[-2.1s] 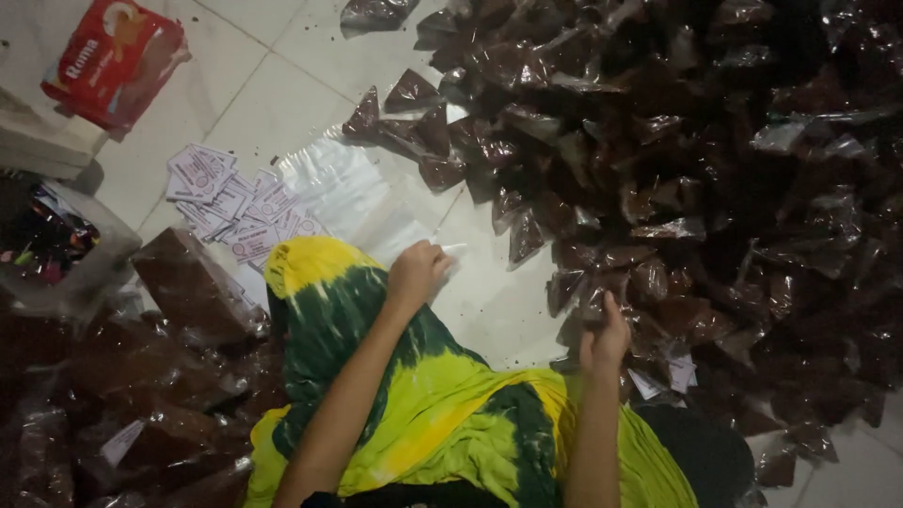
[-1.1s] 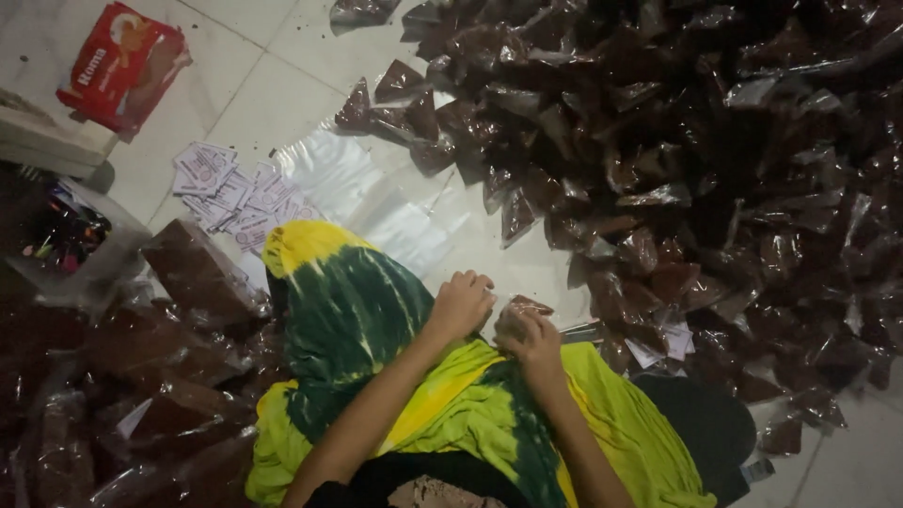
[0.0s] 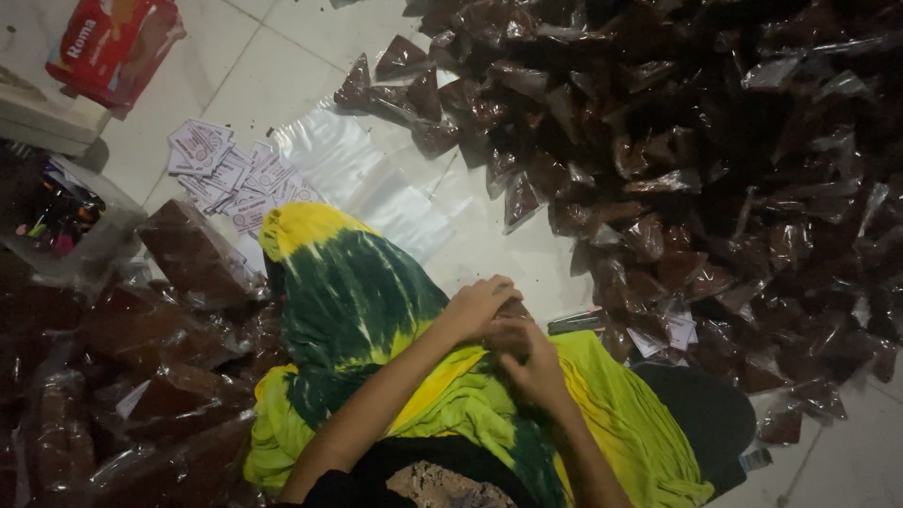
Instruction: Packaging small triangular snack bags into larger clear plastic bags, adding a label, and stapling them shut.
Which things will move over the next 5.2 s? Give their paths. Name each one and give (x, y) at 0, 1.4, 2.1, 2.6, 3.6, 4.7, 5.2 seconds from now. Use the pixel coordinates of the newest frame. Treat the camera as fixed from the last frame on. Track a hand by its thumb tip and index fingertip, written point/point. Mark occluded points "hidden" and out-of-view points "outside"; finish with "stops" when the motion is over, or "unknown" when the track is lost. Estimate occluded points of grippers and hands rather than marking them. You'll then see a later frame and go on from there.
large clear plastic bag: (477, 265) (459, 247) (478, 264) (470, 264) stops
triangular brown snack packet: (509, 313) (527, 288) (506, 278) (472, 269) (456, 274) stops
triangular brown snack packet: hidden hidden hidden hidden (471, 206) (454, 270) (458, 270)
triangular brown snack packet: hidden hidden hidden (591, 265) (602, 290) hidden hidden
left hand: (505, 320)/(519, 295) (469, 290)/(471, 276) (496, 306)/(490, 308) (502, 308)/(492, 299) (479, 246)/(487, 225) (443, 248)/(425, 252) (455, 255)/(439, 256)
right hand: (495, 359)/(498, 326) (514, 308)/(524, 276) (502, 282)/(512, 281) (579, 289)/(592, 265) (584, 291)/(611, 284) (897, 345)/(886, 312) unknown

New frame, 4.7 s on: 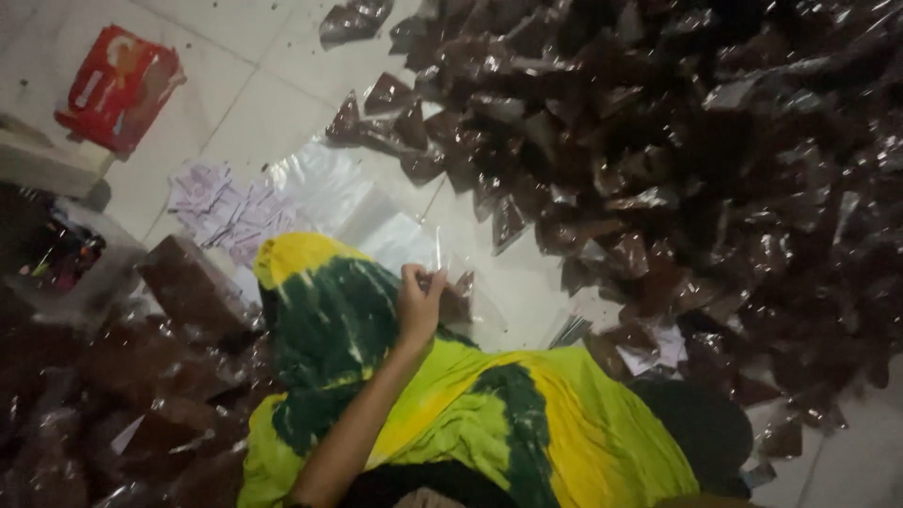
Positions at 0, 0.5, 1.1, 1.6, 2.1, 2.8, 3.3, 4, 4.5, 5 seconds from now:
triangular brown snack packet: (454, 294) (458, 293) (461, 296) (479, 307) (457, 326) hidden hidden hidden hidden hidden
triangular brown snack packet: hidden hidden hidden (569, 325) (515, 335) (537, 295) (521, 295) (518, 299) (519, 296) (519, 292)
stack of printed paper labels: (202, 193) (202, 193) (202, 193) (202, 193) (202, 193) (202, 193) (202, 193) (202, 193) (187, 183) (191, 176)
left hand: (443, 272)/(426, 277) (454, 279)/(439, 280) (441, 269)/(430, 271) (468, 290)/(467, 279) (440, 317)/(445, 306) (503, 322)/(480, 271) (435, 251)/(410, 226) (256, 220)/(253, 213) (226, 206)/(185, 181) (207, 186)/(164, 159)

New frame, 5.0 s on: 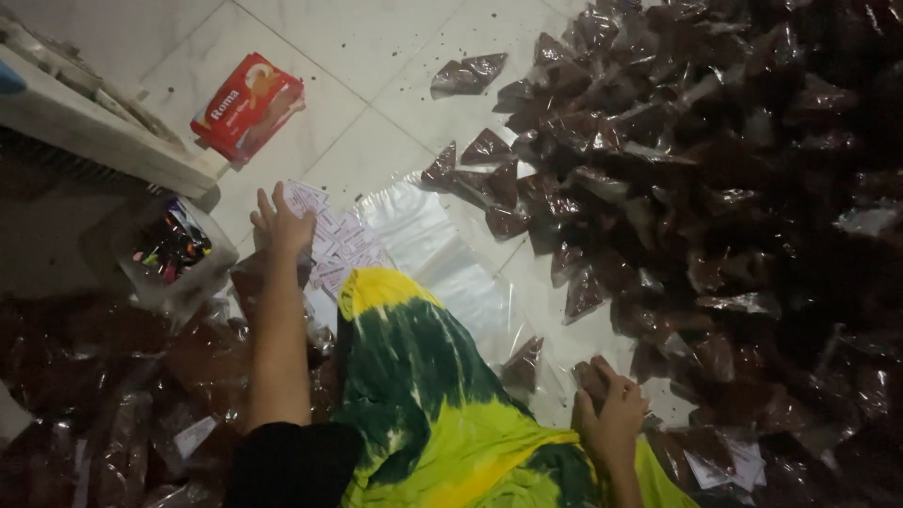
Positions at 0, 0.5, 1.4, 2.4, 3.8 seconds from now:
large clear plastic bag: (525, 353) (525, 353) (525, 353) (525, 353) (541, 368)
triangular brown snack packet: (522, 365) (522, 365) (522, 365) (522, 365) (545, 361)
triangular brown snack packet: (591, 380) (592, 377) (594, 381) hidden (605, 402)
stack of printed paper labels: (306, 209) (317, 221) (343, 247) (607, 428) hidden
left hand: (309, 215)/(279, 185) (323, 234)/(271, 193) (338, 257)/(325, 237) (585, 436)/(584, 401) (555, 395)/(567, 353)
right hand: (582, 399)/(600, 367) (581, 394)/(603, 367) (582, 399)/(603, 366) (589, 451)/(606, 419) (599, 421)/(618, 385)

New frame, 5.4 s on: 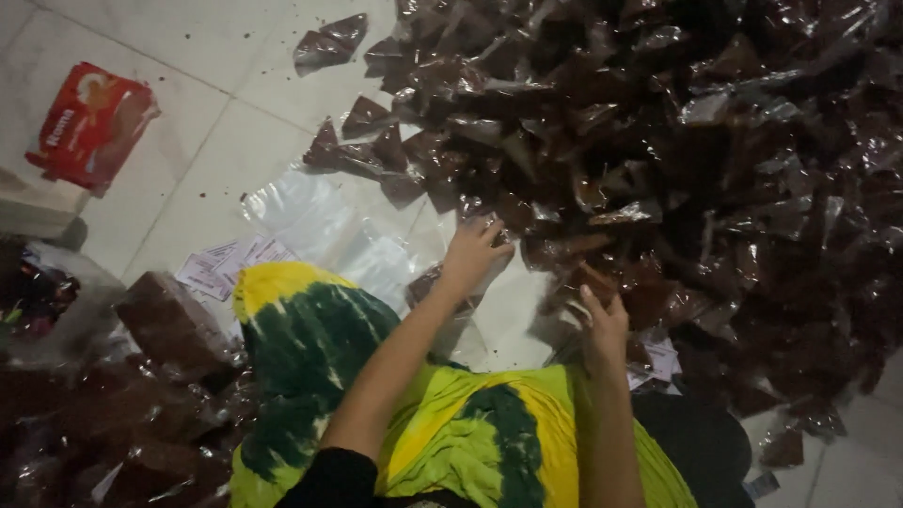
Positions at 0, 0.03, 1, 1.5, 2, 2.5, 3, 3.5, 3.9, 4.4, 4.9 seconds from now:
large clear plastic bag: (444, 310) (444, 310) (444, 310) (444, 310) (444, 310) (444, 310) (444, 310) (444, 310) (444, 310) (458, 305) (453, 289)
triangular brown snack packet: (425, 289) (425, 289) (425, 289) (425, 289) (425, 289) (425, 289) (425, 289) (425, 289) (425, 289) (437, 288) (436, 273)
triangular brown snack packet: (487, 230) (485, 230) (446, 308) (461, 310) (502, 389) (499, 392) (499, 396) (410, 357) (454, 345) hidden hidden
triangular brown snack packet: (595, 286) (594, 287) (598, 253) (594, 341) (565, 369) (566, 378) (596, 405) (643, 435) (667, 451) (526, 327) (519, 326)
triangular brown snack packet: hidden hidden hidden (529, 343) (519, 306) stops
left hand: (493, 256)/(510, 247) (489, 258)/(508, 246) (478, 307)/(448, 293) (487, 313)/(467, 291) (529, 400)/(511, 365) (520, 397)/(507, 373) (506, 391)/(495, 381) (430, 356)/(409, 352) (458, 353)/(449, 334) (481, 356)/(492, 306) (461, 329)/(465, 320)
right hand: (585, 289)/(594, 281) (586, 292)/(591, 285) (590, 258)/(610, 246) (626, 323)/(593, 300) (591, 355)/(571, 336) (593, 364)/(559, 346) (643, 408)/(612, 381) outside (693, 442)/(700, 437) (506, 324)/(541, 304) (505, 337)/(513, 305)

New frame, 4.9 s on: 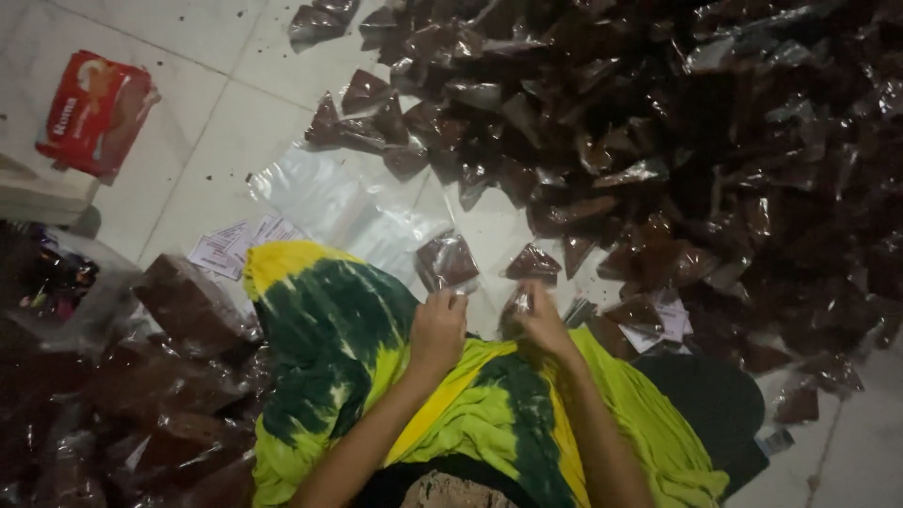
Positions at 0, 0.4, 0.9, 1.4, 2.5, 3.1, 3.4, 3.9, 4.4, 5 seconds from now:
large clear plastic bag: (451, 277) (459, 293) (454, 280) (453, 293) (445, 279) (451, 278) (456, 276) (456, 268) (484, 281) (477, 285)
triangular brown snack packet: (435, 261) (442, 278) (432, 263) (432, 279) (426, 263) (427, 253) (432, 252) (436, 238) hidden hidden
triangular brown snack packet: (519, 310) (488, 326) (487, 304) hidden hidden hidden hidden hidden hidden hidden
triangular brown snack packet: (533, 264) (533, 264) (533, 264) (525, 284) hidden hidden hidden hidden hidden hidden
triangular brown snack packet: hidden hidden (542, 223) (547, 230) (494, 295) (512, 308) (505, 304) (489, 304) (504, 286) hidden
left hand: (462, 315)/(465, 306) (473, 315)/(471, 314) (493, 322)/(485, 319) (536, 258)/(556, 233) (480, 274)/(474, 270) (484, 302)/(480, 266) (500, 330)/(505, 289) (474, 311)/(481, 286) (492, 264)/(472, 233) (505, 296)/(491, 253)
right hand: (505, 321)/(512, 290) (486, 313)/(484, 308) (482, 313)/(483, 296) (501, 303)/(521, 293) (491, 307)/(503, 289) (504, 326)/(514, 293) (493, 319)/(507, 288) (501, 308)/(497, 301) (529, 305)/(530, 301) (583, 283)/(557, 292)

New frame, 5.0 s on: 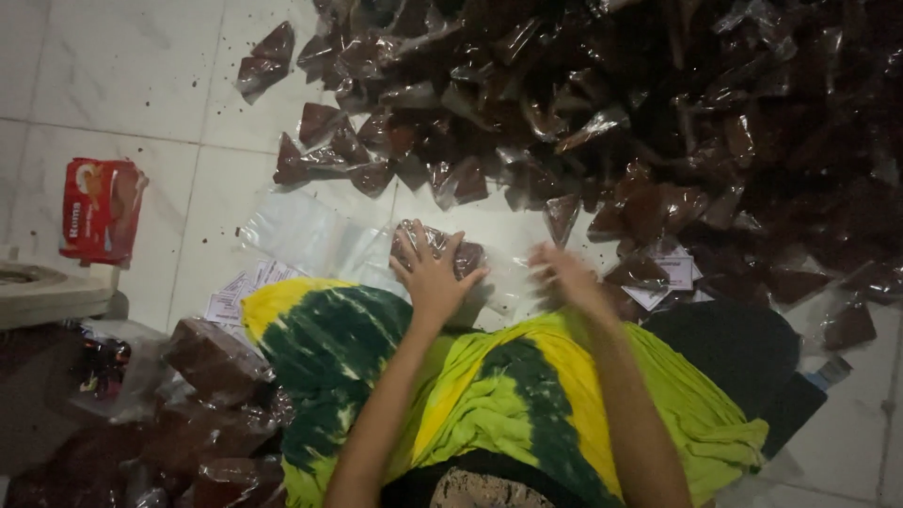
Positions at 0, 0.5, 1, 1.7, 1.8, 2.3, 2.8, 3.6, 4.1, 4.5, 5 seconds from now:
large clear plastic bag: (461, 268) (462, 286) (440, 278) (426, 283) (433, 281) (427, 280) (416, 271) (417, 271) (417, 269) (409, 266) (409, 266)
printed paper label: (676, 270) (664, 256) (632, 263) (694, 261) (749, 284) (499, 276) (462, 272) (444, 269) (430, 270) (417, 270) (417, 270)
printed paper label: hidden hidden hidden (665, 272) (709, 297) (699, 288) stops
triangular brown snack packet: hidden hidden hidden hidden hidden (458, 185) (458, 185) (458, 185) (458, 185) (454, 199) (475, 250)
triangular brown snack packet: hidden hidden hidden hidden hidden hidden hidden (516, 189) (533, 180) (539, 222) (536, 257)
left hand: (486, 274)/(463, 234) (492, 299)/(467, 260) (486, 280)/(463, 255) (465, 279)/(451, 254) (460, 284)/(445, 251) (440, 266)/(427, 235) (421, 261)/(413, 232) (428, 261)/(420, 238) (470, 240)/(467, 209) (478, 216)/(473, 211) (474, 255)/(463, 235)
right hand: (557, 242)/(538, 257) (687, 247)/(689, 244) (655, 267)/(663, 255) (720, 283)/(729, 278) (758, 288)/(769, 284) (519, 288)/(520, 279) (473, 269)/(485, 272) (446, 279)/(465, 290) (530, 197)/(550, 165) (545, 210)/(540, 200) (523, 286)/(536, 229)

